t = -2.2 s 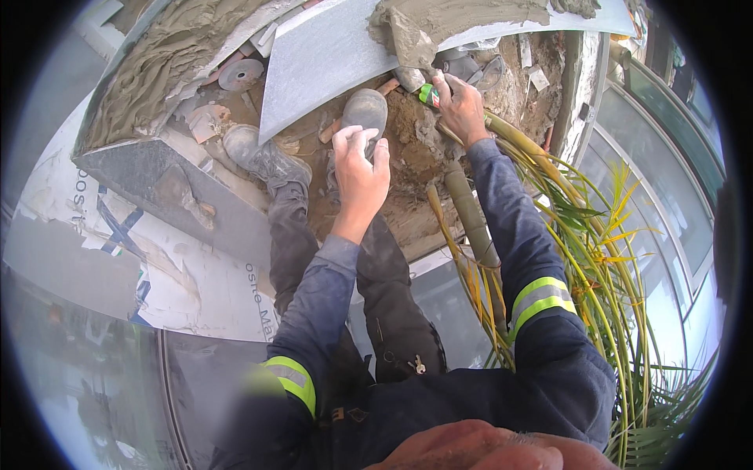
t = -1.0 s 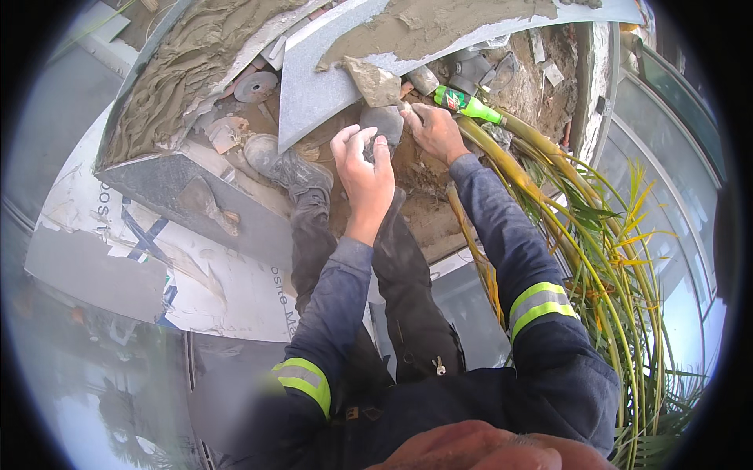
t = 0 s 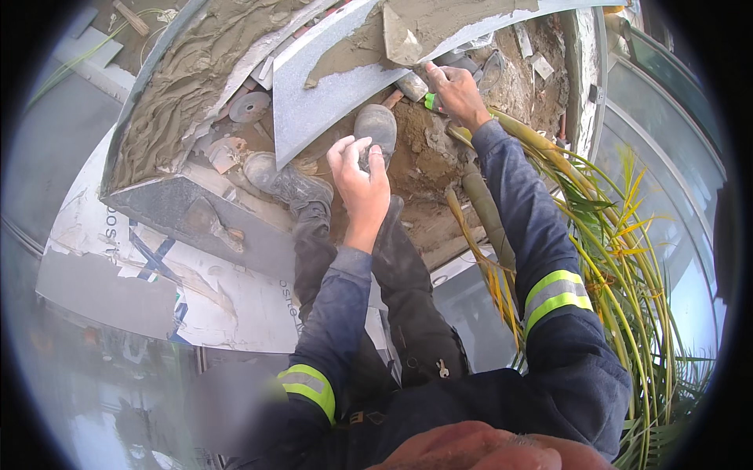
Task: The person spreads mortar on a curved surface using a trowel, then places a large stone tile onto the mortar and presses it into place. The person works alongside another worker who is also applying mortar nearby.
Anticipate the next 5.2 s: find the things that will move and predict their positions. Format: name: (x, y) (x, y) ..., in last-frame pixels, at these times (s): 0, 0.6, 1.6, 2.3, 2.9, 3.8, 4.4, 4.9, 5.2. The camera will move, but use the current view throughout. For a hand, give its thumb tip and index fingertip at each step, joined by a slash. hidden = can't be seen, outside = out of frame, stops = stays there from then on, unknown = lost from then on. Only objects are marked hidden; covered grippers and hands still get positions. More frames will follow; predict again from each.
pointed mortar trowel: (408, 51) (390, 59) (360, 79) (357, 82) (373, 81) (388, 71) (530, 8) (490, 28) (424, 58)
left hand: (375, 152)/(368, 143) (374, 153)/(365, 145) (370, 151)/(362, 143) (360, 153)/(351, 145) (363, 157)/(354, 150) (358, 160)/(351, 151) (375, 158)/(369, 147) (390, 156)/(384, 145) (390, 156)/(383, 145)
right hand: (428, 64)/(432, 87) (409, 67)/(423, 86) (385, 90)/(396, 101) (379, 87)/(393, 78) (401, 83)/(419, 99) (408, 93)/(417, 82) (546, 24)/(537, 32) (517, 39)/(517, 35) (458, 64)/(459, 56)

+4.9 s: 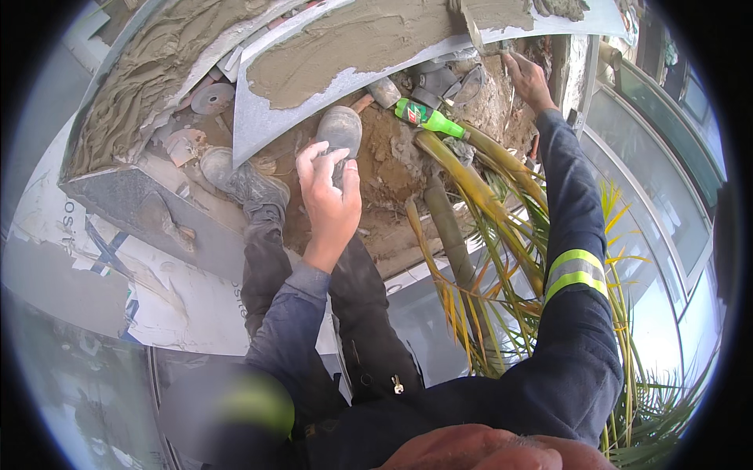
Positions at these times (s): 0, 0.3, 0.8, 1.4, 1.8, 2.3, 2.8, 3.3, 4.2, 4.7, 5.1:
pointed mortar trowel: (478, 41) (403, 64) (356, 73) (405, 58) (421, 38) (385, 51) (351, 64) (307, 96) (278, 123) (315, 96) (266, 153)
left hand: (350, 167)/(344, 154) (350, 166)/(343, 154) (337, 171)/(327, 160) (343, 179)/(335, 169) (344, 177)/(338, 167) (345, 177)/(337, 167) (333, 175)/(324, 165) (334, 176)/(323, 164) (333, 174)/(323, 163) (327, 174)/(316, 162) (292, 175)/(274, 163)
right hand: (504, 55)/(505, 51) (437, 74)/(439, 66) (393, 93)/(389, 77) (430, 72)/(437, 63) (437, 54)/(446, 45) (398, 58)/(410, 47) (358, 74)/(378, 62) (314, 102)/(336, 88) (286, 127)/(307, 110) (329, 100)/(351, 91) (302, 196)/(303, 187)

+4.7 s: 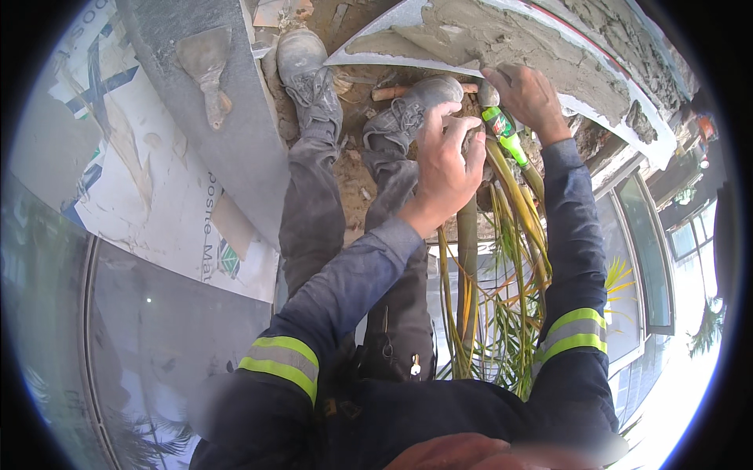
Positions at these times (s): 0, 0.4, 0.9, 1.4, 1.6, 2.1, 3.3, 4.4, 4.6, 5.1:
pointed mortar trowel: (468, 61) (383, 72) (414, 63) (454, 48) (455, 57) (505, 78) (581, 103) (626, 129) (638, 138) (647, 151)
left hand: (478, 137)/(475, 121) (452, 116)/(446, 94) (457, 116)/(455, 98) (463, 118)/(461, 104) (461, 116)/(459, 102) (454, 111)/(452, 95) (517, 42)/(518, 28) unknown
right hand: (484, 75)/(497, 80) (395, 135)/(397, 126) (405, 116)/(409, 115) (469, 72)/(471, 83) (469, 84)/(464, 98) (507, 103)/(502, 114) (572, 114)/(563, 122) (623, 148)/(622, 149) (628, 153)/(627, 156) (646, 160)/(642, 165)

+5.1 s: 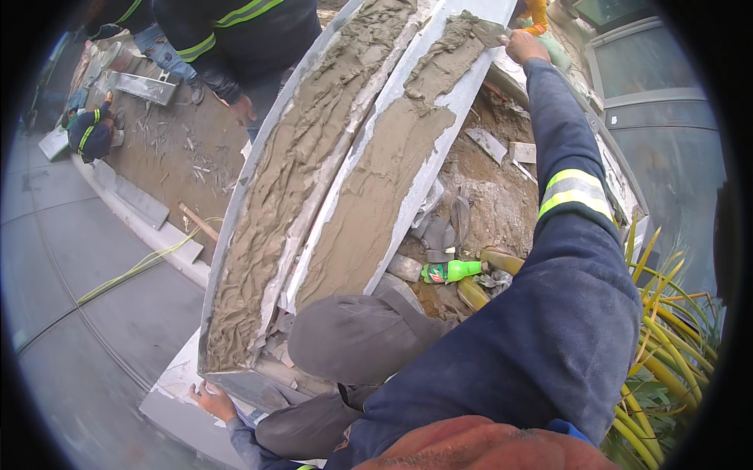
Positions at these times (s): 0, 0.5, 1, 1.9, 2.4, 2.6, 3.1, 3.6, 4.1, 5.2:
pointed mortar trowel: (489, 35) (478, 55) (434, 132) (438, 125) (408, 208) (429, 165) (358, 270) (401, 187) (458, 76) (476, 13)
left hand: (207, 384)/(203, 382) (210, 354)/(205, 350) (216, 312)/(210, 305) (219, 349)/(214, 343) (219, 336)/(214, 330) (219, 339)/(215, 333) (222, 340)/(217, 335) (220, 348)/(214, 343) (215, 343)/(211, 337) (221, 359)/(217, 355)
right hand: (502, 39)/(515, 41) (497, 62)/(509, 80) (455, 143)/(466, 166) (466, 119)/(478, 126) (443, 206)/(438, 190) (455, 162)/(452, 155) (381, 270)/(403, 265) (423, 182)/(422, 167) (483, 80)/(495, 76) (486, 16)/(492, 20)

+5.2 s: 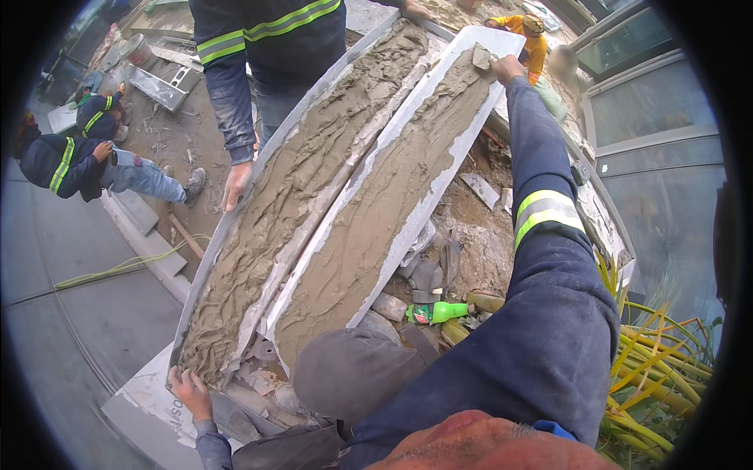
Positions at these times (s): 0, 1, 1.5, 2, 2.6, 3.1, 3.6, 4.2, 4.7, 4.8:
pointed mortar trowel: (482, 59) (454, 123) (437, 144) (454, 99) (461, 117) (470, 137) (450, 149) (423, 152) (417, 196) (428, 188)
left hand: (192, 376)/(188, 371) (185, 358)/(181, 351) (183, 365)/(179, 357) (183, 364)/(180, 357) (185, 361)/(184, 352) (185, 339)/(184, 331) (182, 345)/(179, 336) (181, 348)/(179, 339) (188, 347)/(186, 339) (188, 348)/(186, 340)
right hand: (492, 63)/(497, 67) (468, 116)/(473, 127) (456, 140)/(458, 138) (464, 105)/(464, 102) (486, 118)/(484, 120) (481, 155)/(483, 143) (451, 166)/(453, 170) (445, 161)/(442, 163) (427, 216)/(430, 204) (438, 211)/(438, 199)

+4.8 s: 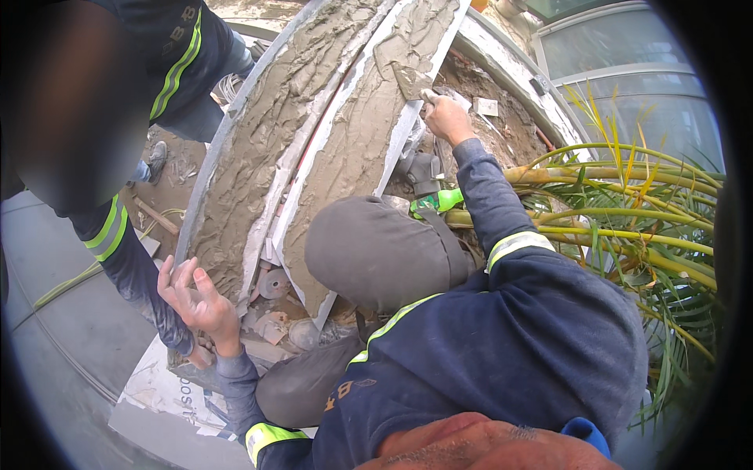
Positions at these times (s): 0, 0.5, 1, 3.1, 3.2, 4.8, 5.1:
pointed mortar trowel: (415, 87) (424, 73) (401, 140) (396, 74) (398, 63) outside (399, 27)
left hand: (195, 270)/(192, 260) (191, 275)/(187, 265) (209, 269)/(207, 259) (194, 286)/(193, 276) (195, 287)/(193, 277) (202, 308)/(194, 299) (250, 330)/(232, 317)
right hand: (428, 104)/(424, 96) (432, 80)/(430, 93) (410, 164)/(406, 162) (409, 104)/(401, 88) (409, 88)/(403, 76) outside (284, 78)/(269, 54)

